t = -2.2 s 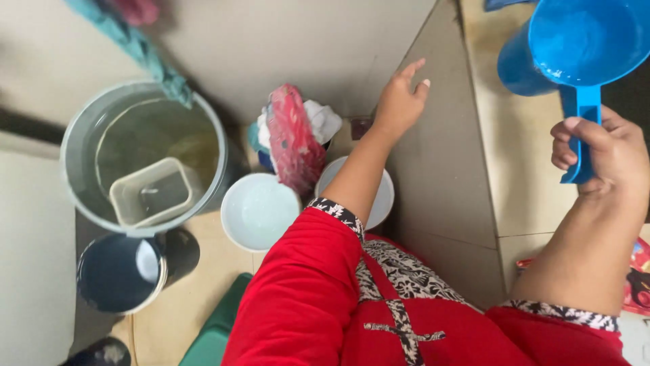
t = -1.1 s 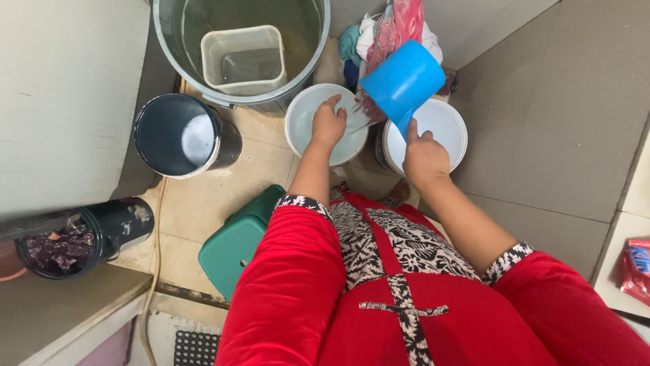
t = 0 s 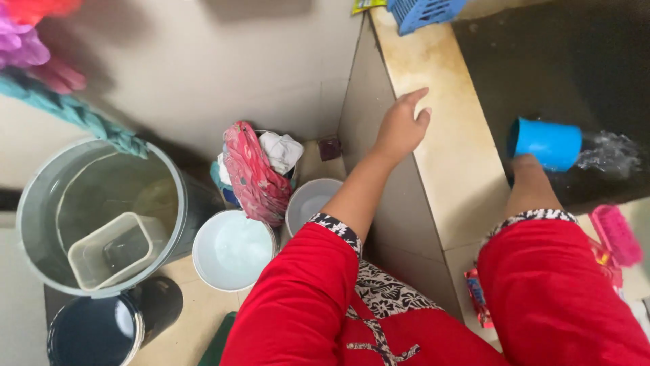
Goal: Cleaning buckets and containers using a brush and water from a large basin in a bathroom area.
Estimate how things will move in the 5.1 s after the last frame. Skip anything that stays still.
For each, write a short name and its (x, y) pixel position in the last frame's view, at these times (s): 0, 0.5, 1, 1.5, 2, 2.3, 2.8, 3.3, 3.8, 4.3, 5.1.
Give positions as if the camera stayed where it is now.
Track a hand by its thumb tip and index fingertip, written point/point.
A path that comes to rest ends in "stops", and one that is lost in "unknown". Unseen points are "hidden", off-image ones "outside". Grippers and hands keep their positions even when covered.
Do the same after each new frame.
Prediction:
blue plastic water dipper: (546, 144) (527, 95) (404, 78) (279, 212) (230, 199) (213, 193) (563, 97) (506, 144) (544, 56) (316, 162) (242, 209)
left hand: (429, 109)/(426, 88) (360, 121)/(354, 104) (252, 156)/(240, 138) (236, 234)/(233, 223) (226, 231)/(220, 219) (223, 211)/(221, 204) (407, 111)/(405, 88) (464, 131)/(465, 113) (403, 101)/(400, 77) (253, 191)/(246, 176) (210, 248)/(202, 235)
right hand: (506, 161)/(518, 161) (522, 127)/(521, 128) (448, 151)/(453, 154) (300, 253)/(309, 223) (279, 262)/(262, 224) (267, 254)/(251, 219) (505, 130)/(518, 117) (490, 164)/(493, 163) (526, 112)/(530, 104) (351, 221)/(348, 207) (288, 271)/(273, 236)

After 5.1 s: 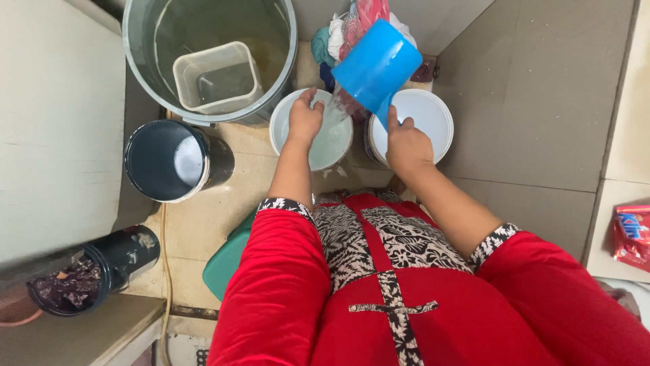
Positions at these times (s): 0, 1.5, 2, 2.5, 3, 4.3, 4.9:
blue plastic water dipper: (378, 66) outside outside (422, 103) (389, 104) outside outside
left hand: (321, 102)/(315, 88) (637, 37)/(647, 15) (521, 21)/outside (357, 94)/(352, 79) (324, 117)/(319, 102) outside outside
right hand: (399, 149)/(397, 108) outside outside (425, 150)/(433, 137) (398, 161)/(400, 144) outside outside

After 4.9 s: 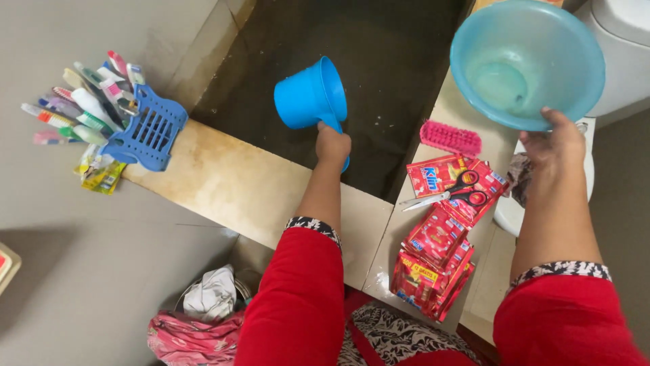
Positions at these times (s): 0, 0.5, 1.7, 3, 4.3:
blue plastic water dipper: (311, 96) (315, 89) (239, 100) outside outside
light blue plastic basin: (527, 64) (431, 49) (350, 109) (272, 266) outside
left hand: (343, 135)/(327, 125) (348, 129)/(329, 116) (273, 147)/(268, 153) outside outside
right hand: (544, 109)/(557, 107) (455, 91)/(452, 93) (368, 130)/(369, 127) (318, 306)/(321, 301) outside

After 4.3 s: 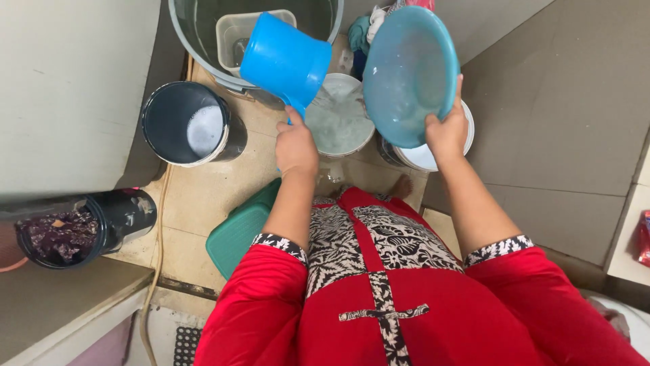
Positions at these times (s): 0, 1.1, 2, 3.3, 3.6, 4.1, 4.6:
blue plastic water dipper: (285, 61) outside outside (570, 9) (466, 59) (430, 87) (468, 57)
light blue plastic basin: (410, 76) outside outside (605, 144) (506, 166) (504, 185) (537, 163)
left hand: (297, 135)/(283, 106) outside outside (539, 56)/(529, 56) (450, 104)/(441, 98) (416, 129)/(410, 121) (433, 120)/(435, 100)
right hand: (433, 117)/(463, 73) outside outside (600, 206)/(601, 200) (505, 210)/(500, 212) (499, 217)/(508, 216) (524, 201)/(542, 193)

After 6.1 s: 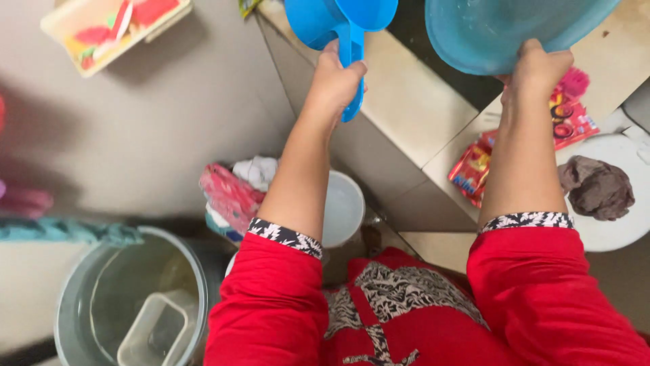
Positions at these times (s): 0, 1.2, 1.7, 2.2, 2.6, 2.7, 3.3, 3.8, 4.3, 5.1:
blue plastic water dipper: (338, 16) outside outside (285, 97) (251, 209) (256, 212) (272, 231) (261, 200) (261, 174) outside
light blue plastic basin: (508, 25) (473, 47) outside (417, 72) (362, 177) (362, 194) (383, 220) (367, 187) (339, 173) outside
left hand: (366, 62)/(358, 42) (418, 22)/(418, 28) outside (301, 107)/(304, 114) (268, 235)/(270, 234) (273, 245)/(272, 237) (296, 257)/(292, 256) (286, 244)/(274, 234) (278, 231)/(269, 221) (398, 1)/outside
right hand: (523, 44)/(533, 32) (475, 77)/(478, 74) (504, 31)/(504, 20) (452, 103)/(442, 103) (403, 206)/(402, 202) (401, 217)/(400, 215) (408, 240)/(410, 231) (397, 221)/(412, 184) (376, 210)/(367, 173) (509, 20)/outside

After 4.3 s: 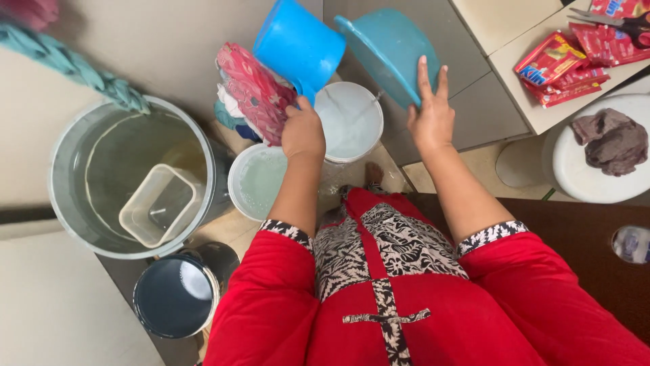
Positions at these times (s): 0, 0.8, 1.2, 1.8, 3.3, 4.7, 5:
blue plastic water dipper: (300, 47) outside outside outside (296, 92) (292, 41) outside
light blue plastic basin: (391, 57) outside outside outside (403, 109) (396, 55) (467, 17)
left hand: (306, 119)/(298, 106) outside outside outside (313, 122)/(305, 127) (294, 109)/(287, 92) (330, 24)/(317, 16)
right hand: (417, 110)/(426, 57) outside outside outside (434, 139)/(435, 141) (423, 100)/(437, 47) (507, 27)/(522, 17)

